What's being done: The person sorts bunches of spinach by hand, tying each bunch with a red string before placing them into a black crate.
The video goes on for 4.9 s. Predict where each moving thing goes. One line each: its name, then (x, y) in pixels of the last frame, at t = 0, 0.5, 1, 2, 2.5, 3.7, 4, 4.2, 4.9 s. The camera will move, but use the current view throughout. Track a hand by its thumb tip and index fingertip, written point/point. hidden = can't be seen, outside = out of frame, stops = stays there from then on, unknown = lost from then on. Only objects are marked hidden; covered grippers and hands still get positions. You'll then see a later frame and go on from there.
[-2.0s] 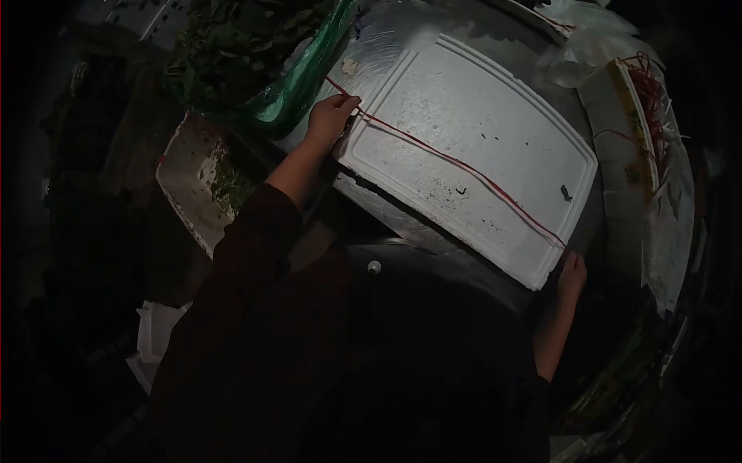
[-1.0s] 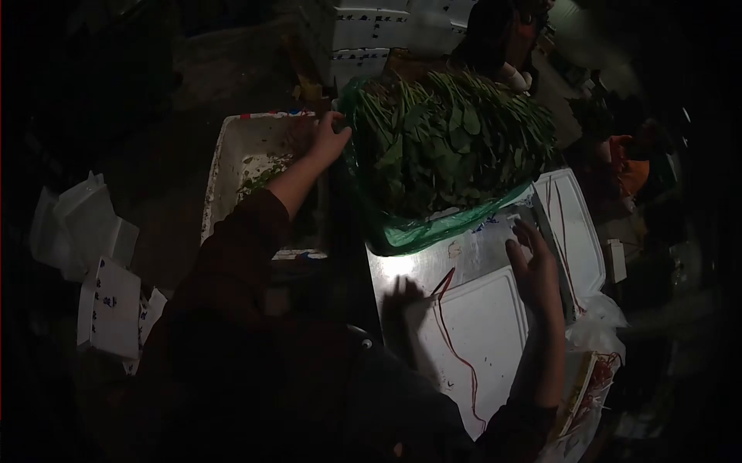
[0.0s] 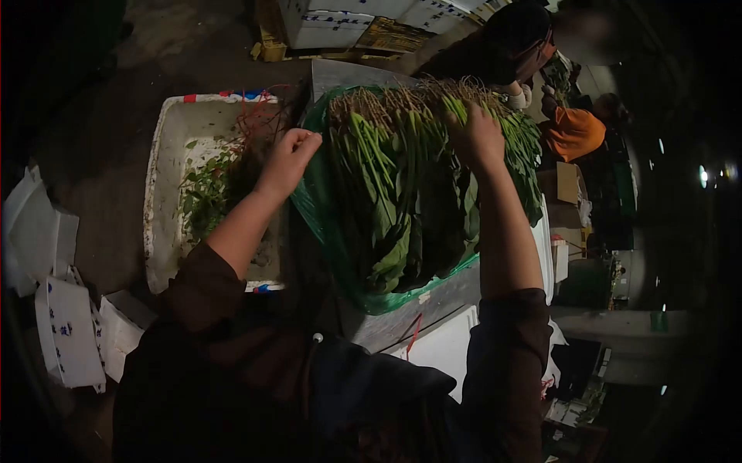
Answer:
bunch of spinach: (388, 185) (411, 179) (407, 177) (403, 175) (395, 188) (369, 204) (373, 221) (380, 225) (539, 276)
green plastic bag: (371, 295) (407, 305) stops
left hand: (320, 137)/(312, 137) (409, 154)/(375, 110) (405, 132)/(364, 124) (396, 135)/(390, 142) (388, 175)/(388, 158) (355, 217)/(366, 175) (372, 255)/(394, 194) (400, 262)/(421, 213) (522, 355)/(567, 328)
right hand: (448, 114)/(468, 103) (453, 134)/(484, 115) (455, 137)/(483, 121) (422, 144)/(448, 136) (406, 189)/(429, 139) (367, 230)/(390, 154) (378, 271)/(407, 175) (398, 294)/(436, 180) (580, 373)/(632, 337)

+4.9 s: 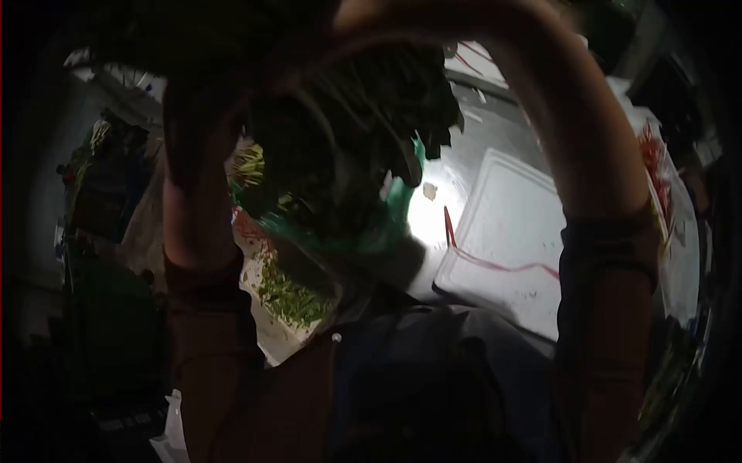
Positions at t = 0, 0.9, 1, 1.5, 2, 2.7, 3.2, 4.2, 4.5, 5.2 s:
bunch of spinach: (330, 98) (572, 252) (557, 260) (548, 253) (548, 247) (550, 247) (553, 249) (540, 239) (532, 233) (460, 216)
single spinach stalk: hidden hidden (616, 237) (616, 237) (589, 205) (652, 203) (568, 278) hidden hidden hidden
left hand: (396, 155)/(404, 74) (565, 253)/(592, 258) (547, 268)/(571, 274) (526, 268)/(553, 272) (524, 299)/(536, 267) (536, 307)/(552, 287) (534, 256)/(535, 263) (514, 297)/(519, 275) (453, 283)/(463, 264) (245, 234)/(254, 223)
right hand: (336, 101)/outside (577, 269)/(596, 258) (564, 285)/(573, 272) (569, 290)/(564, 271) (594, 240)/(594, 240) (659, 253)/(656, 243) (531, 309)/(541, 286) (533, 272)/(540, 255) (531, 268)/(534, 247) (295, 169)/(289, 153)

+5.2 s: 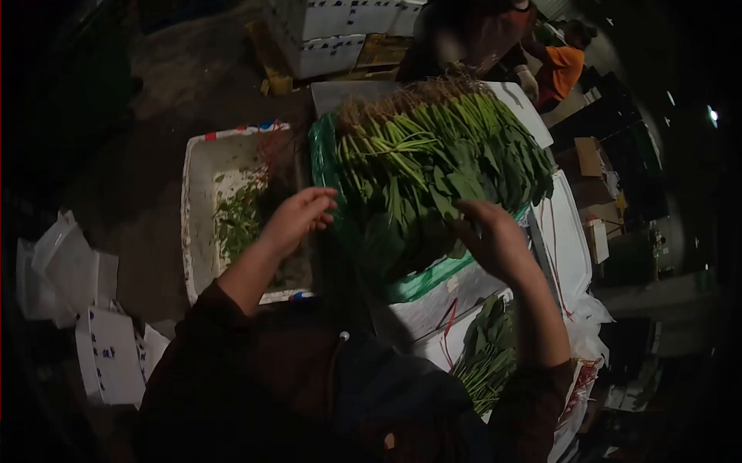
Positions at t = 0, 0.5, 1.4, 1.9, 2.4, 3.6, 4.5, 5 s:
bunch of spinach: (388, 191) (380, 182) (385, 180) (383, 176) (381, 176) (387, 198) (423, 175) (419, 191)
left hand: (324, 199)/(333, 192) (345, 161)/(333, 154) (359, 149)/(333, 147) (363, 159)/(344, 141) (367, 164)/(351, 144) (383, 203)/(383, 152) (430, 177)/(433, 133) (421, 156)/(427, 131)
right hand: (458, 227)/(461, 204) (383, 150)/(391, 130) (380, 140)/(401, 143) (368, 140)/(391, 122) (367, 148)/(372, 135) (373, 208)/(375, 150) (418, 144)/(444, 111) (444, 167)/(450, 136)

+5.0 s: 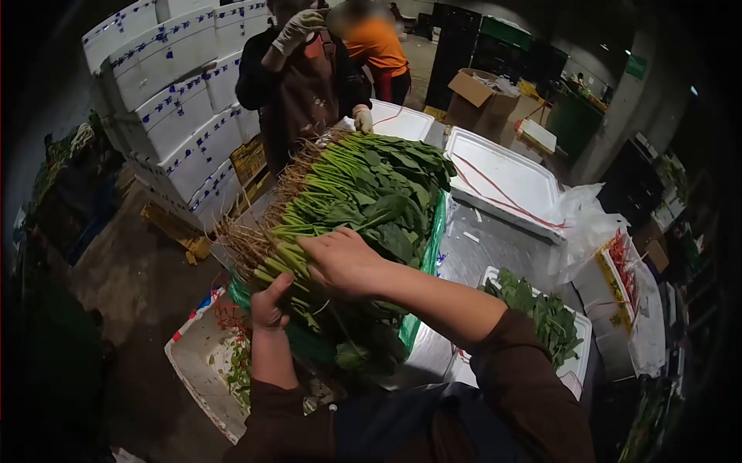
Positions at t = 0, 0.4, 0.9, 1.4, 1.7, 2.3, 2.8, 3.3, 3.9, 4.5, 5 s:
bunch of spinach: (319, 295) (309, 298) (308, 296) (306, 290) (315, 301) (293, 303) (303, 300) (298, 298) (299, 300) (285, 297) (248, 298)
single spinach stalk: hidden hidden hidden hidden hidden hidden (312, 264) (308, 206) (395, 119) hidden hidden
left hand: (290, 277)/(285, 248) (283, 305)/(280, 250) (280, 295)/(281, 260) (279, 295)/(276, 261) (276, 297)/(280, 269) (284, 306)/(275, 267) (263, 288)/(272, 270) (261, 285)/(270, 259) (257, 287)/(269, 264) (255, 284)/(251, 257) (189, 283)/(197, 252)
right hand: (313, 270)/(300, 239) (314, 281)/(301, 251) (307, 342)/(283, 283) (369, 399)/(391, 284) (427, 411)/(447, 329) (303, 302)/(289, 265) (351, 267)/(319, 250) (309, 177)/(310, 175) (391, 12)/(380, 14) (295, 237)/(299, 233) (302, 212)/(309, 211)

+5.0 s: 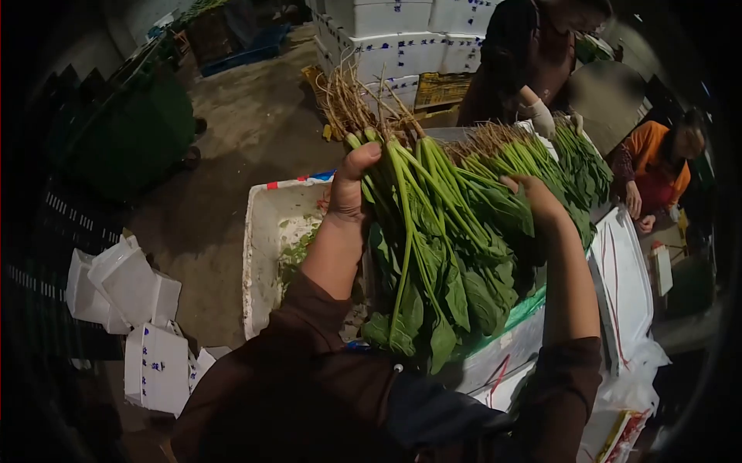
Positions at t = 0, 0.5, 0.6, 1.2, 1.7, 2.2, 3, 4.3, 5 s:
bunch of spinach: (529, 385) (529, 385) (529, 385) (529, 385) (529, 385) (529, 385) (530, 456) (527, 456) (535, 442)
bunch of spinach: (417, 214) (456, 206) (498, 175) (599, 364) outside (537, 449) (529, 432) (538, 431) (539, 436)
left hand: (369, 156)/(398, 134) (442, 122)/(473, 114) (493, 87)/(527, 70) (643, 270)/(661, 239) outside outside (478, 436)/(504, 431) (497, 455)/(503, 442) (497, 460)/(501, 450)
right hand: (501, 175)/(500, 178) (444, 227)/(479, 129) (483, 217)/(552, 90) (611, 412)/(649, 391) outside outside/(549, 462) outside/(532, 461) (522, 460)/(543, 458) (514, 453)/(523, 445)

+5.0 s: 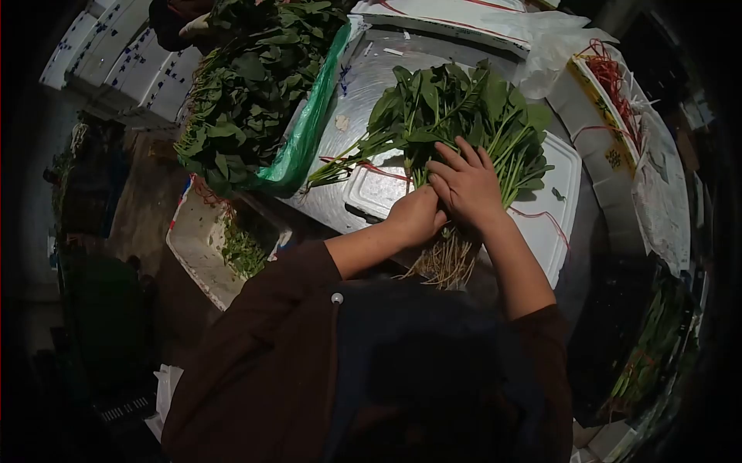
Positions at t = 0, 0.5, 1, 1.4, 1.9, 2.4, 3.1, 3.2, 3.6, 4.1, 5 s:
red string: (392, 175) (392, 175) (392, 175) (392, 175) (392, 175) (392, 175) (392, 175) (392, 175) (385, 173) (538, 212) (403, 139)
bunch of spinach: (431, 145) (430, 158) (424, 152) (439, 145) (433, 164) (435, 168) (432, 165) (428, 165) (438, 170) stops
bunch of spinach: (481, 150) (477, 153) (473, 149) (484, 148) (476, 164) (478, 169) (479, 169) (478, 170) (478, 178) (478, 178) (480, 171)
single spinach stalk: (345, 162) (361, 147) (322, 106) (443, 123) hidden hidden hidden hidden hidden hidden hidden
left hand: (443, 207)/(435, 194) (341, 170)/(340, 145) (323, 129)/(319, 113) (460, 155)/(457, 134) (393, 158)/(389, 150) (402, 146)/(384, 143) (428, 191)/(423, 184) (387, 171)/(386, 160) (371, 174)/(370, 163) (370, 172)/(371, 160) (400, 147)/(408, 164)
right hand: (437, 179)/(437, 164) (442, 173)/(453, 144) (437, 169)/(455, 137) (470, 160)/(486, 133) (462, 170)/(466, 153) (463, 169)/(469, 151) (450, 170)/(456, 148) (447, 172)/(452, 149) (546, 199)/(548, 186) (552, 224)/(557, 213) (495, 191)/(500, 168)

